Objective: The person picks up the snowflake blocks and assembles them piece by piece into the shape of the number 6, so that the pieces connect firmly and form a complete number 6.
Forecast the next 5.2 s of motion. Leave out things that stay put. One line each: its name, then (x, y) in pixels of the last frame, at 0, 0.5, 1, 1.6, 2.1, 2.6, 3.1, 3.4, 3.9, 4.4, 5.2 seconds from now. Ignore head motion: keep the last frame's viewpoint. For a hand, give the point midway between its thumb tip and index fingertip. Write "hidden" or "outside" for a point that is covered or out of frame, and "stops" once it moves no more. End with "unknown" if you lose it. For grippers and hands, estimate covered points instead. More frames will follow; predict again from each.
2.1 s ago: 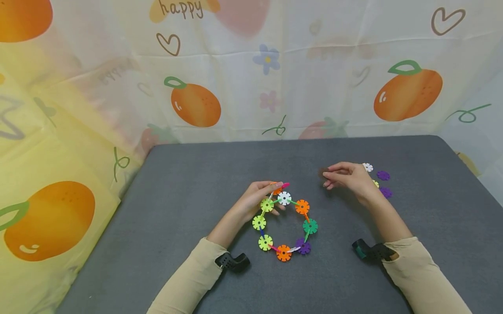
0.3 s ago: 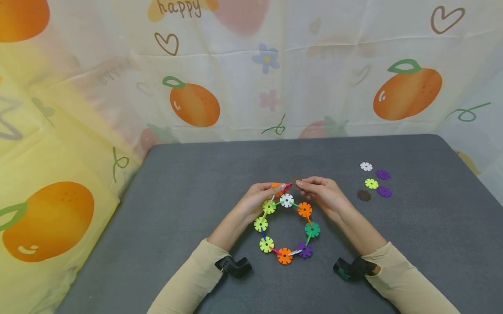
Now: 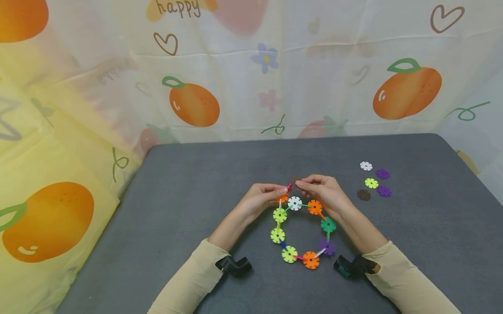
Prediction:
multicolored snowflake block assembly: (302, 229) (305, 227) (293, 232) (292, 229) (290, 226) (291, 225) (292, 225) (292, 225) (293, 227) stops
right hand: (292, 183) (294, 182) (293, 186) (296, 179) (296, 173) (295, 175) (293, 178) (293, 180) (291, 183) (306, 170) (360, 158)

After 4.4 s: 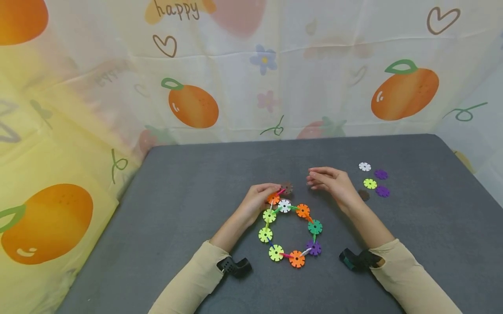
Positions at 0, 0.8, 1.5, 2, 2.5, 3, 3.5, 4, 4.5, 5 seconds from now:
white snowflake block: (365, 167) (363, 166) (363, 167) (363, 164) (338, 166) (304, 178) (295, 187) (292, 191) stops
right hand: (305, 171) (359, 159) (360, 168) (360, 164) (335, 162) (302, 176) (293, 186) (289, 193) stops

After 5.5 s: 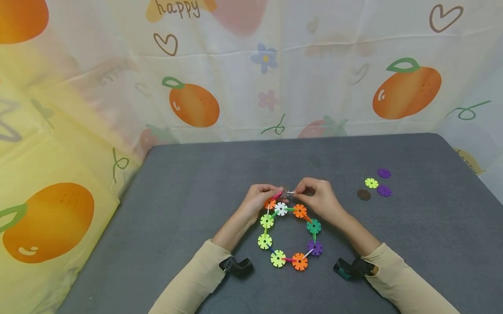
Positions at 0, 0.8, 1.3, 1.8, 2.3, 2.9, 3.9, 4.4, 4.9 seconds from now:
white snowflake block: (292, 193) (291, 191) (288, 189) stops
lime green snowflake block: (371, 183) (371, 183) (371, 183) (371, 183) (372, 183) (366, 178) (305, 183) (295, 186) (293, 188)
right hand: (289, 196) (316, 171) (360, 162) (367, 174) (364, 181) (359, 175) (303, 179) (293, 183) (289, 183)

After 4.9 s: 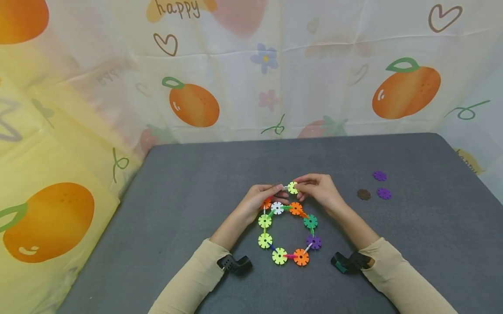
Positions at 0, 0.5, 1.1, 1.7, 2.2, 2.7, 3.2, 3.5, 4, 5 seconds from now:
brown snowflake block: (363, 194) (363, 194) (363, 194) (363, 194) (363, 193) (363, 192) (353, 188) (341, 184) (316, 179) (297, 188)
right hand: (289, 183) (285, 183) (307, 172) (330, 172) (349, 186) (353, 194) (346, 186) (336, 181) (314, 178) (293, 191)

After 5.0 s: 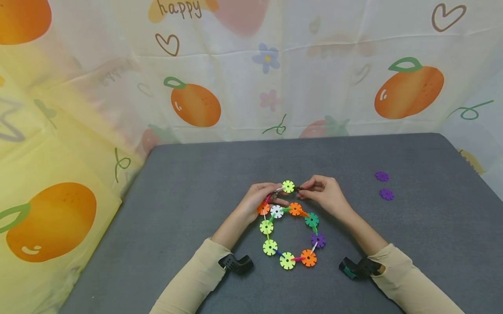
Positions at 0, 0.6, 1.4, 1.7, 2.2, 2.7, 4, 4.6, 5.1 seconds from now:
purple snowflake block: (382, 176) (382, 176) (382, 176) (382, 176) (382, 176) (382, 176) (381, 176) (377, 176) (350, 171)
right hand: (295, 191) (292, 194) (292, 196) (288, 194) (290, 193) (289, 194) (383, 173) (374, 177) (346, 167)

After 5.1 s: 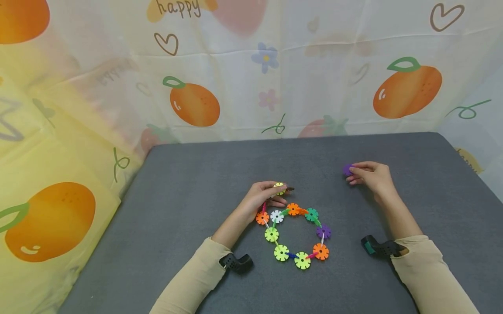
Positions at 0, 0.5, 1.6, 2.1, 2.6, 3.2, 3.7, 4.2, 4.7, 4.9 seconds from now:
purple snowflake block: (349, 170) (303, 185) (296, 187) (299, 187) (297, 187) (296, 188) (292, 190) (295, 190) stops
right hand: (345, 166) (300, 181) (294, 185) (296, 184) (294, 184) (292, 184) (298, 202) (305, 216) (368, 180) (381, 186)

